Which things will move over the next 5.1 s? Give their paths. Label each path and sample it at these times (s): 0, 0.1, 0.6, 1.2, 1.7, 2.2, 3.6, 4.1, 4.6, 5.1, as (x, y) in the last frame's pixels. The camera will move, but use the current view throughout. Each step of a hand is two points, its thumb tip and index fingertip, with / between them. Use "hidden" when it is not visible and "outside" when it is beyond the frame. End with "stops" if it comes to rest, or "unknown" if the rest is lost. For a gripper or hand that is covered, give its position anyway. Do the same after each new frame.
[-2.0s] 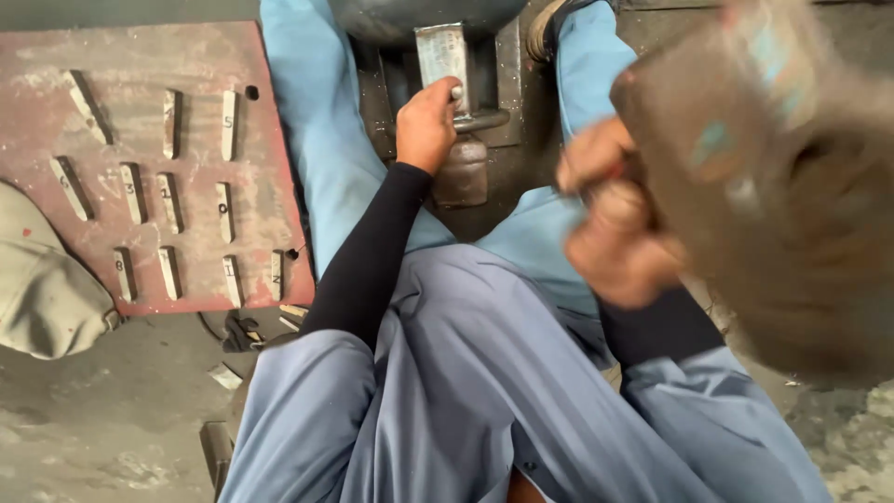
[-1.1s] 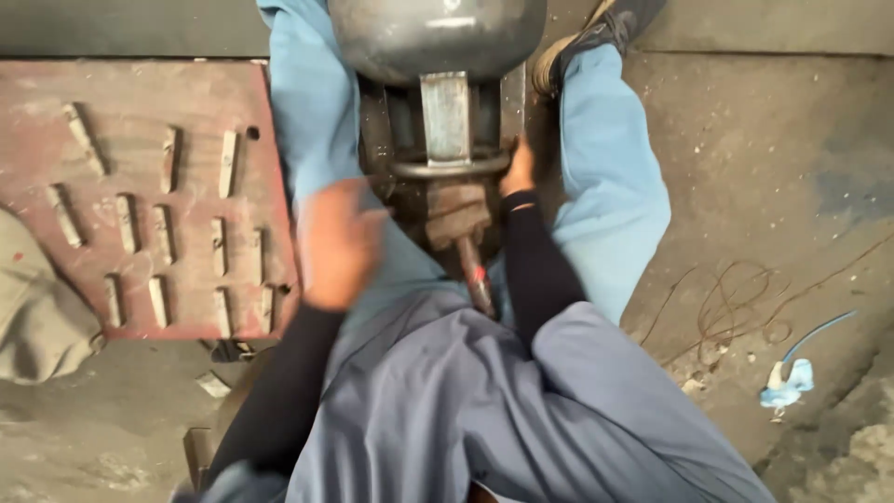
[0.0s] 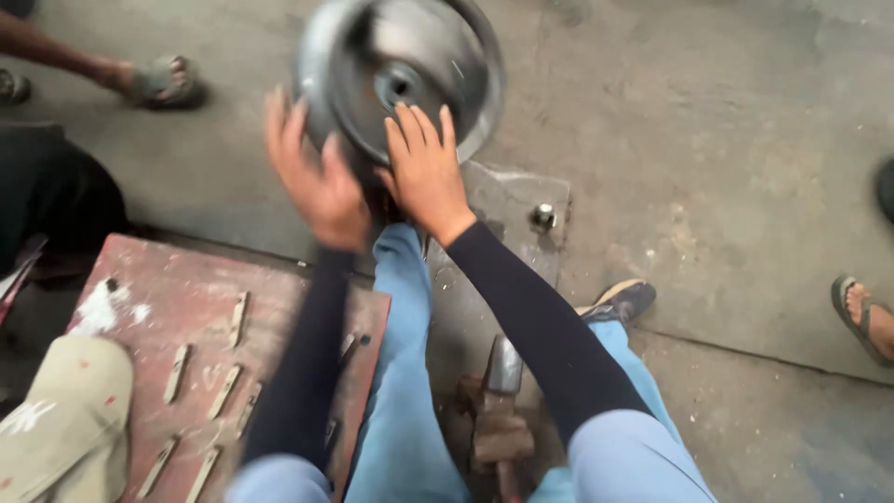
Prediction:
short-handled sledge hammer: (503, 447) (503, 447) (503, 447) (503, 447) (517, 438) (519, 433) (523, 449) stops
dark grey gas cylinder: (395, 87) (372, 79) (213, 115) outside stops
left hand: (330, 138)/(300, 103) (337, 117)/(311, 80) (274, 65)/(201, 6) (412, 275)/(405, 264) (467, 395)/(489, 393) (463, 397)/(481, 389) (485, 440)/(496, 432) (486, 439)/(495, 432) (484, 436)/(493, 425) (491, 448)/(499, 442)
right hand: (378, 169)/(383, 115) (374, 162)/(377, 112) (526, 302)/(535, 287) (556, 448)/(557, 441) (542, 462)/(546, 459) (541, 466)/(540, 463) (542, 481)/(539, 480) (540, 479)/(538, 478) stops

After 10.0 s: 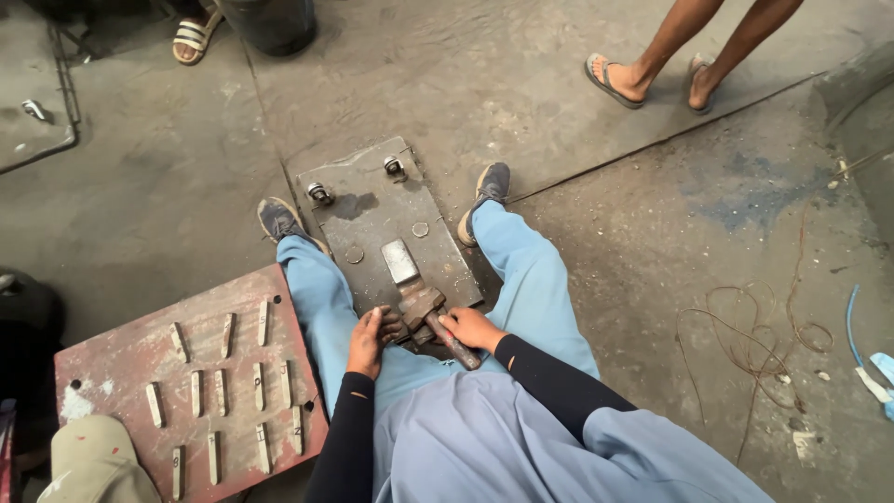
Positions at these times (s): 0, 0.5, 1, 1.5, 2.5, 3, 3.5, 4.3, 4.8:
short-handled sledge hammer: (427, 313) (426, 314) (426, 313) (426, 312) (428, 312) (425, 311) (417, 308) (414, 324) (415, 328)
left hand: (376, 310)/(389, 308) (375, 311)/(387, 308) (372, 309)/(386, 307) (373, 309)/(386, 308) (374, 311)/(387, 309) (371, 304)/(386, 302) (361, 294)/(379, 294) (362, 316)/(376, 312) (365, 324)/(378, 321)
right hand: (440, 318)/(449, 323) (439, 318)/(448, 325) (438, 317)/(447, 321) (437, 317)/(447, 322) (439, 318)/(448, 323) (436, 315)/(445, 322) (423, 317)/(438, 321) (419, 332)/(433, 335) (421, 342)/(434, 340)

